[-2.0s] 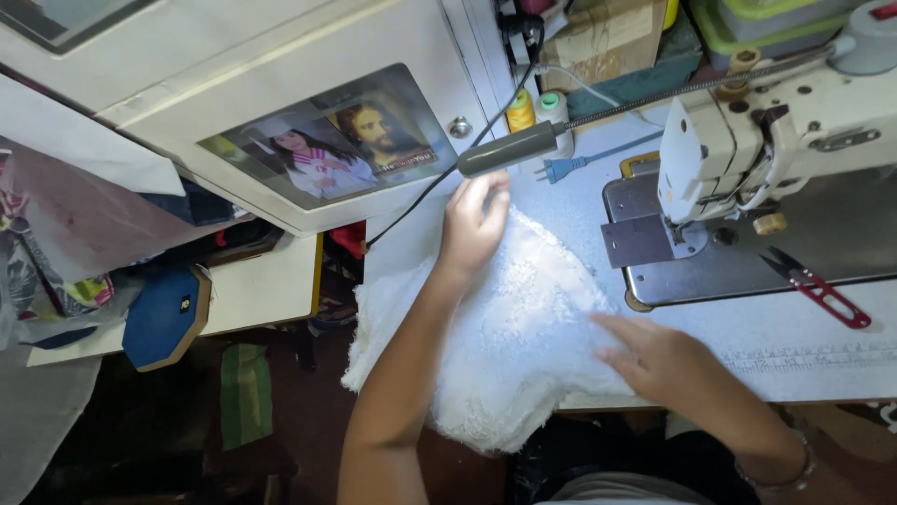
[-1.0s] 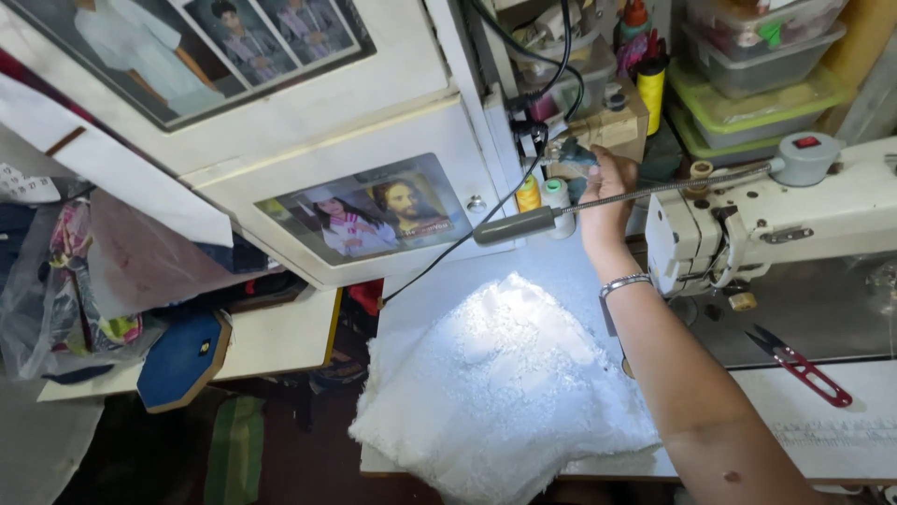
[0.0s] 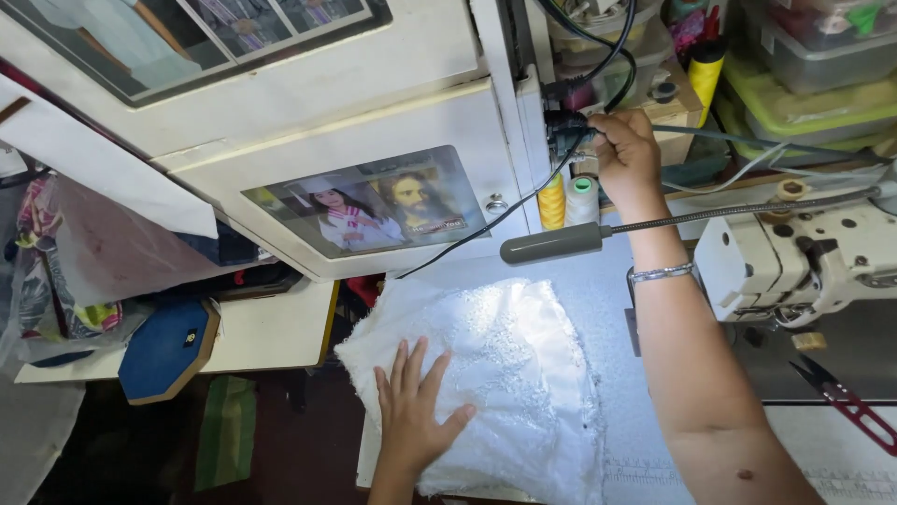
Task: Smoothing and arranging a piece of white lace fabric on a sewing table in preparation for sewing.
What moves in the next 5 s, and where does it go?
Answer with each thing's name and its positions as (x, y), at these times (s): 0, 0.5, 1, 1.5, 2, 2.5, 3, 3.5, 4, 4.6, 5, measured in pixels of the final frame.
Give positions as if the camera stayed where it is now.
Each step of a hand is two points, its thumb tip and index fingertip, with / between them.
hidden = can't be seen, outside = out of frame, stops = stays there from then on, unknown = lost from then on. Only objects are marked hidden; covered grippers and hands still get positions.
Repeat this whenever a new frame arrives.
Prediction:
right hand: (600, 135)/(589, 119) (598, 149)/(602, 107) (701, 393)/(691, 375) (739, 323)/(772, 320) (728, 330)/(731, 328) (763, 340)/(746, 319) (742, 334)/(733, 332) (731, 322)/(726, 317) (775, 333)/(784, 332) (781, 321)/(789, 312) (698, 382)/(685, 376)

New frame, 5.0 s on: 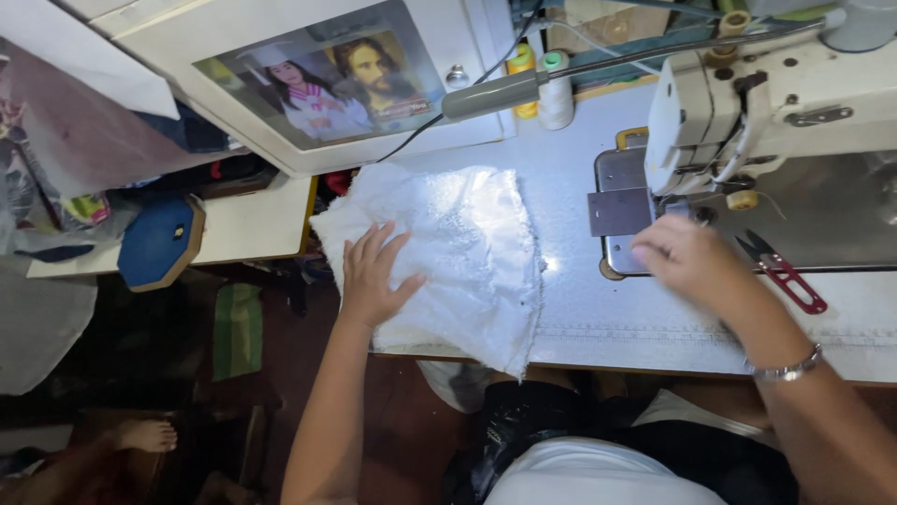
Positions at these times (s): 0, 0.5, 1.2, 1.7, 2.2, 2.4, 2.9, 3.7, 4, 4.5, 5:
white lace fabric: (437, 264) (439, 265) (436, 265) (406, 252) (444, 254) (477, 247) (502, 252) (507, 257) (508, 252) (505, 248) (500, 244)
left hand: (422, 276)/(409, 237) (514, 192)/(532, 188) (422, 177)/(434, 184) (294, 170)/(298, 175) (434, 145)/(443, 141) (529, 151)/(523, 156) (607, 185)/(603, 182) (591, 167)/(593, 134) (382, 187)/(356, 177) (416, 223)/(382, 203) (428, 202)/(392, 170)
right hand: (640, 252)/(631, 250) (533, 334)/(532, 307) (494, 334)/(502, 327) (451, 304)/(453, 292) (524, 332)/(516, 306) (587, 336)/(573, 308) (645, 355)/(673, 376) (636, 309)/(626, 289) stops

